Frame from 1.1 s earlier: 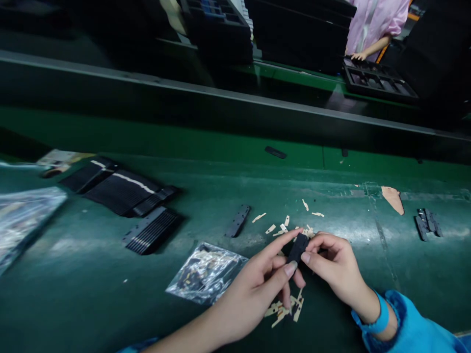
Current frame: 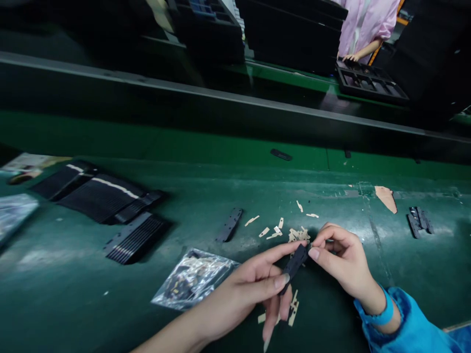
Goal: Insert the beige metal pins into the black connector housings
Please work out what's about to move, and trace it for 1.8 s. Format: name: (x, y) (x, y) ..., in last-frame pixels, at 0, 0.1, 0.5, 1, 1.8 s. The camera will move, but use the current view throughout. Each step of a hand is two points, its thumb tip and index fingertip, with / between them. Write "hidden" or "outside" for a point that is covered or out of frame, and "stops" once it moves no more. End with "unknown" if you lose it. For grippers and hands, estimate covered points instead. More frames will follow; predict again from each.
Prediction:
left hand: (289, 275)/(303, 243) (290, 275)/(304, 249) (294, 279)/(298, 281) (289, 275)/(291, 285) (291, 271)/(291, 285)
right hand: (307, 251)/(310, 251) (308, 250)/(311, 252) (303, 260)/(309, 251) (295, 270)/(307, 253) (310, 255)/(316, 257)

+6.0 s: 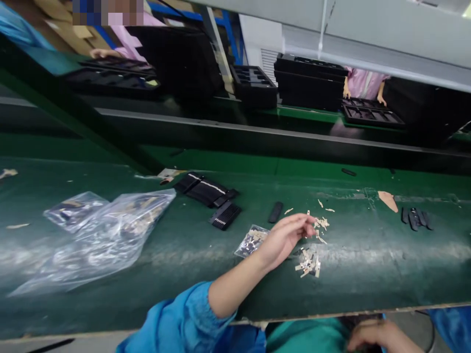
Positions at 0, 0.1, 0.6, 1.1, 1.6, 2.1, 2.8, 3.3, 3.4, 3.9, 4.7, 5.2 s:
left hand: (308, 221)/(316, 225) (300, 212)/(310, 215) (294, 200)/(305, 207) (304, 239)/(306, 241) (311, 230)/(309, 240) (312, 250)/(303, 258) (310, 219)/(305, 229) (305, 224)/(311, 230) (303, 225)/(309, 231) (305, 226)/(310, 231) (304, 224)/(307, 229) (305, 230)/(311, 235)
right hand: (358, 342)/(353, 336) (340, 316)/(339, 324) (300, 252)/(298, 259) (307, 239)/(313, 248) (320, 244)/(315, 250) (326, 230)/(326, 237) (313, 231)/(310, 236) (315, 228)/(309, 234) (314, 228)/(309, 234) (319, 231)/(315, 236) (314, 226)/(310, 227) (314, 231)/(308, 236)

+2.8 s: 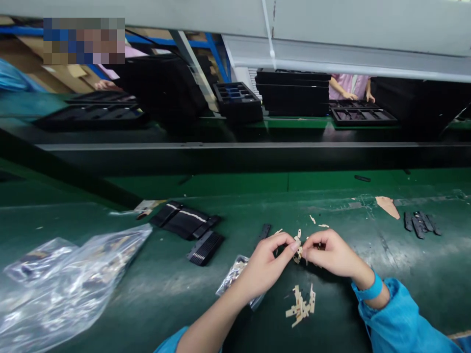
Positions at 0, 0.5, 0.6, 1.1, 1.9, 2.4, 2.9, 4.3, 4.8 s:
left hand: (299, 242)/(295, 255) (294, 249)/(302, 254) (292, 250)/(301, 255) (295, 249)/(303, 254) (294, 247)/(298, 253) (296, 254)/(303, 259) (294, 252)/(300, 255) (302, 250)/(301, 252) (297, 249)/(292, 259)
right hand: (304, 256)/(301, 262) (306, 250)/(301, 260) (306, 251)/(301, 260) (312, 253)/(308, 260) (307, 248)/(302, 250) (306, 254)/(300, 260) (310, 249)/(304, 255) (305, 241)/(304, 244) (297, 246)/(296, 241)

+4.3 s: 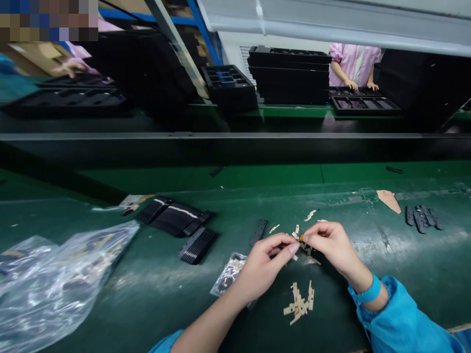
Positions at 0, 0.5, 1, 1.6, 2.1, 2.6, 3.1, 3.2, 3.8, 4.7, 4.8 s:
black connector housing: (258, 232) (258, 232) (258, 232) (258, 232) (258, 232) (258, 232) (259, 228) (258, 229) (286, 232) (293, 238) (293, 238)
left hand: (300, 249)/(299, 250) (294, 248)/(289, 258) (299, 251)/(296, 259) (296, 250)/(297, 259) (298, 243)/(296, 250) (300, 241)/(296, 255) (265, 229)/(253, 232) (265, 231)/(253, 234) (291, 239)/(293, 225) (298, 249)/(291, 226) (298, 251)/(291, 227)
right hand: (303, 240)/(302, 242) (294, 245)/(294, 239) (298, 243)/(298, 244) (297, 244)/(300, 245) (296, 246)/(300, 247) (293, 250)/(297, 252) (298, 240)/(300, 244) (299, 239)/(301, 243) (300, 237)/(302, 233) (301, 236)/(303, 239) (301, 236)/(303, 240)

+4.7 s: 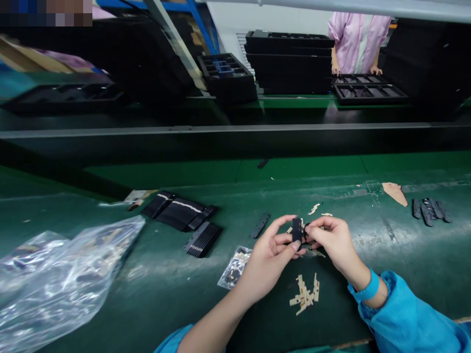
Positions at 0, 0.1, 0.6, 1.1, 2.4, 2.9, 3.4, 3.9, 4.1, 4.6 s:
left hand: (302, 243)/(295, 219) (302, 244)/(295, 220) (302, 247)/(299, 221) (300, 246)/(300, 222) (302, 249)/(303, 223) (304, 249)/(302, 223) stops

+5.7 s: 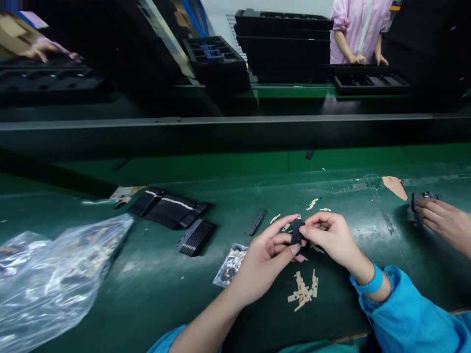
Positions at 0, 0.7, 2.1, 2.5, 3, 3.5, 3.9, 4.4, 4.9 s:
black connector housing: (296, 233) (295, 231) (296, 232) (296, 237) (298, 235) (295, 238) (295, 241) (296, 245) (304, 262)
left hand: (302, 247)/(297, 217) (301, 244)/(296, 215) (301, 243)/(297, 216) (296, 242)/(301, 218) (297, 238)/(300, 218) (296, 239)/(303, 221) (296, 242)/(304, 229) (299, 245)/(308, 237) (303, 260)/(313, 255)
right hand: (299, 229)/(303, 231) (300, 231)/(303, 235) (297, 232)/(302, 238) (298, 237)/(307, 240) (302, 229)/(305, 239) (299, 235)/(303, 239) (307, 226)/(312, 231) (305, 229)/(312, 234) (303, 234)/(310, 228)

